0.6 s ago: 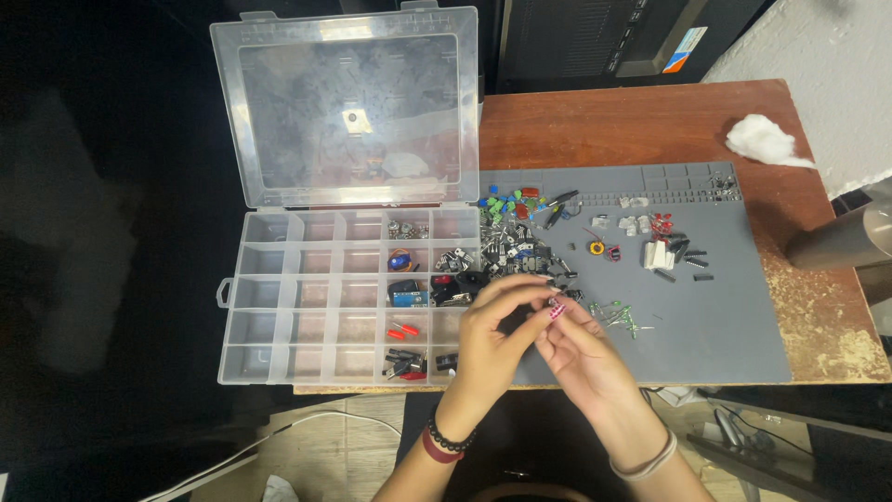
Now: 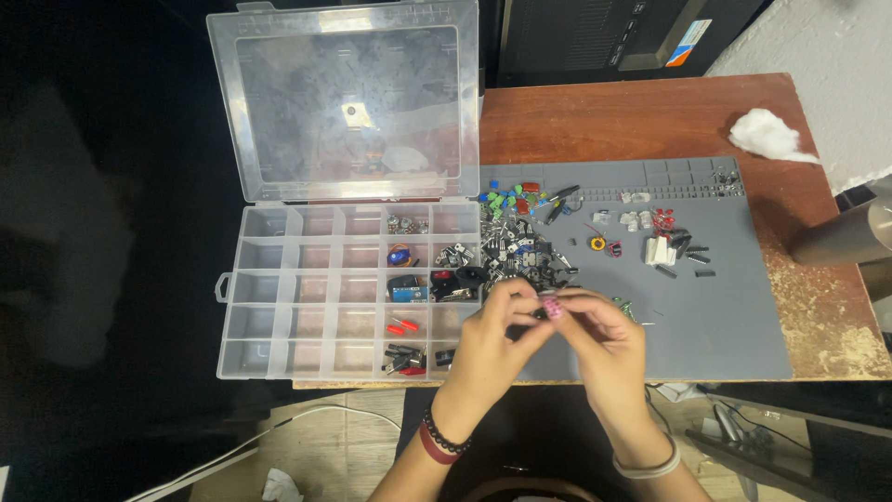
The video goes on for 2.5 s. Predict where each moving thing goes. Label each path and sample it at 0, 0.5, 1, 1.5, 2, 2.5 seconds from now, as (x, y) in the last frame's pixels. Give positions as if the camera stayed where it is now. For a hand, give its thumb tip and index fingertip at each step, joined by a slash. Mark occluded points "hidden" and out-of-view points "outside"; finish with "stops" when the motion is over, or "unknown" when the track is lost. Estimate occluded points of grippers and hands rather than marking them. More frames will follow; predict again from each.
small black and metal electronic component: (541, 312) (570, 324) (442, 233) (463, 252) (453, 251) hidden
left hand: (552, 329)/(531, 297) (557, 328)/(562, 320) (436, 246)/(429, 235) (458, 248)/(459, 242) (444, 257)/(452, 244) (567, 359)/(571, 348)
right hand: (554, 315)/(554, 308) (567, 308)/(576, 323) (574, 309)/(567, 328) (586, 309)/(581, 331) (602, 302)/(592, 319) (613, 256)/(610, 239)

